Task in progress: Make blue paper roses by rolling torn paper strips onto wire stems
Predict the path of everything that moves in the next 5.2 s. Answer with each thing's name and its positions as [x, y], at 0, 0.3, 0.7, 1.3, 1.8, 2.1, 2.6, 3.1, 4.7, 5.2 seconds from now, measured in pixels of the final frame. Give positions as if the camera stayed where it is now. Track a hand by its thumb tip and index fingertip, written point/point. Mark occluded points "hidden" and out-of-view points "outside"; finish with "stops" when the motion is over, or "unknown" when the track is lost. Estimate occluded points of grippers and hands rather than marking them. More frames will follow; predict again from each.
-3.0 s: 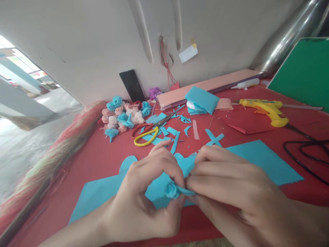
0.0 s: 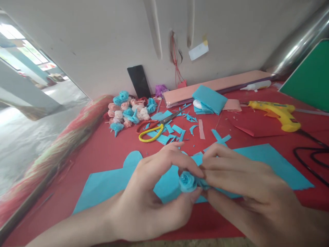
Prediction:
blue paper rose on wire stem: [188, 181] [188, 179] [185, 181] [185, 189] [185, 192] [183, 188] [183, 183] [184, 180] [188, 201] [189, 205]
left hand: [197, 187]/[204, 179] [190, 185]/[201, 182] [184, 184]/[199, 185] [188, 196]/[200, 201] [183, 200]/[199, 203] [181, 196]/[195, 199] [188, 188]/[194, 188] [194, 185]/[192, 180] [196, 193]/[183, 196] [195, 198]/[185, 203]
right hand: [199, 177]/[206, 205] [203, 174]/[206, 199] [201, 176]/[207, 201] [204, 180]/[212, 217] [192, 196]/[216, 230] [193, 185]/[203, 212] [203, 176]/[198, 198] [203, 174]/[193, 189] [198, 192]/[208, 224] [198, 202]/[221, 229]

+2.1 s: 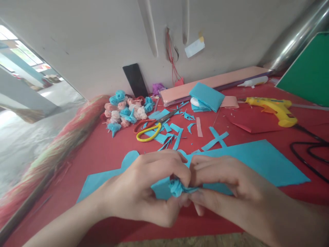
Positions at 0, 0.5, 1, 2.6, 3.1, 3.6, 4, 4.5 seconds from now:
blue paper rose on wire stem: [177, 187] [177, 182] [178, 179] [183, 200] [184, 204] [197, 225] [202, 239] [204, 238]
left hand: [175, 196]/[189, 198] [183, 187]/[188, 187] [189, 183]/[185, 179] [190, 192]/[177, 196] [189, 197]/[180, 202] [195, 207]/[204, 221] [197, 238]/[212, 246] [199, 243]/[205, 242]
right hand: [187, 184]/[198, 211] [197, 175]/[193, 196] [197, 172]/[188, 188] [193, 191]/[203, 223] [193, 201]/[215, 228] [196, 205]/[204, 233] [200, 209]/[206, 241] [204, 211]/[209, 236]

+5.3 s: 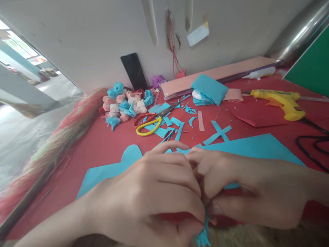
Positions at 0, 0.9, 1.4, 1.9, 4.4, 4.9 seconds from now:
blue paper rose on wire stem: [204, 233] [186, 183] [184, 148] [185, 152] stops
left hand: [198, 209]/[199, 224] [181, 166]/[188, 167] [166, 155]/[171, 161] [165, 153]/[171, 163] [180, 158]/[169, 165] unknown
right hand: [203, 199]/[210, 222] [191, 173]/[196, 197] [186, 159]/[193, 190] [182, 173]/[189, 198] [186, 169]/[201, 202] [183, 168]/[196, 199]

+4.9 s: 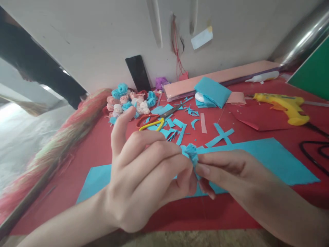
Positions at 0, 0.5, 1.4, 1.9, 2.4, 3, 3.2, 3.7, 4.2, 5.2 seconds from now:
blue paper rose on wire stem: [191, 154] [194, 162] [192, 162] [192, 167] [192, 167] [193, 167] [193, 168] [192, 171] [196, 164] [196, 163]
right hand: [188, 168]/[202, 199] [186, 173]/[195, 210] [187, 174]/[197, 200] [190, 178]/[200, 207] [193, 181]/[212, 210] [197, 180]/[213, 209] [193, 179]/[210, 207] [188, 187]/[209, 210] [188, 189]/[191, 205] [186, 175]/[188, 204]

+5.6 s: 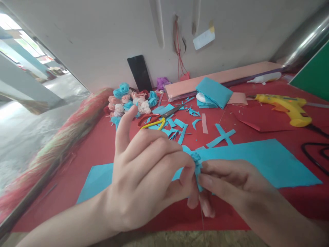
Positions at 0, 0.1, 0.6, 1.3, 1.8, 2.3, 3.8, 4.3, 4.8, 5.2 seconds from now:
blue paper rose on wire stem: [196, 165] [195, 165] [196, 167] [204, 168] [203, 168] [205, 164] [201, 170] [204, 176] [202, 174] [200, 174]
left hand: [189, 159]/[186, 171] [186, 159]/[185, 171] [177, 162]/[184, 172] [194, 167]/[191, 178] [202, 179]/[191, 173] [207, 172]/[208, 179] [204, 169]/[220, 189] [211, 178]/[222, 183] [202, 172]/[218, 178] [207, 174]/[217, 178]
right hand: [185, 180]/[195, 203] [184, 183]/[194, 206] [182, 188]/[196, 204] [185, 185]/[198, 213] [186, 185]/[180, 204] [192, 183]/[199, 207] [188, 188]/[184, 206] [187, 193]/[191, 218] [188, 197]/[197, 216] [193, 193]/[202, 217]

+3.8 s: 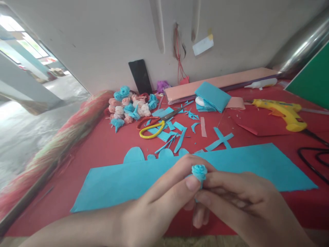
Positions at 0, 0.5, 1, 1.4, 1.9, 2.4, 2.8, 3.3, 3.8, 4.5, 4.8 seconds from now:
blue paper rose on wire stem: [199, 174] [202, 180] [200, 178] [198, 178] [200, 181] [201, 182] [201, 185] [202, 186] [201, 186] [197, 183] [198, 183]
left hand: [201, 173]/[217, 193] [208, 182]/[218, 187] [200, 177]/[214, 182] [204, 178]/[214, 182] [212, 191]/[222, 184] [206, 186]/[222, 185] [207, 190]/[224, 189] [215, 199]/[228, 192] [208, 187]/[227, 189] [208, 194]/[227, 186] [205, 187]/[224, 186]
right hand: [186, 192]/[182, 209] [185, 197]/[189, 221] [186, 201]/[195, 219] [190, 197]/[199, 220] [193, 197]/[202, 236] [194, 201]/[201, 234] [197, 199]/[202, 216] [195, 202]/[192, 210] [197, 202]/[197, 209] [196, 195]/[196, 211] [196, 197]/[205, 223]

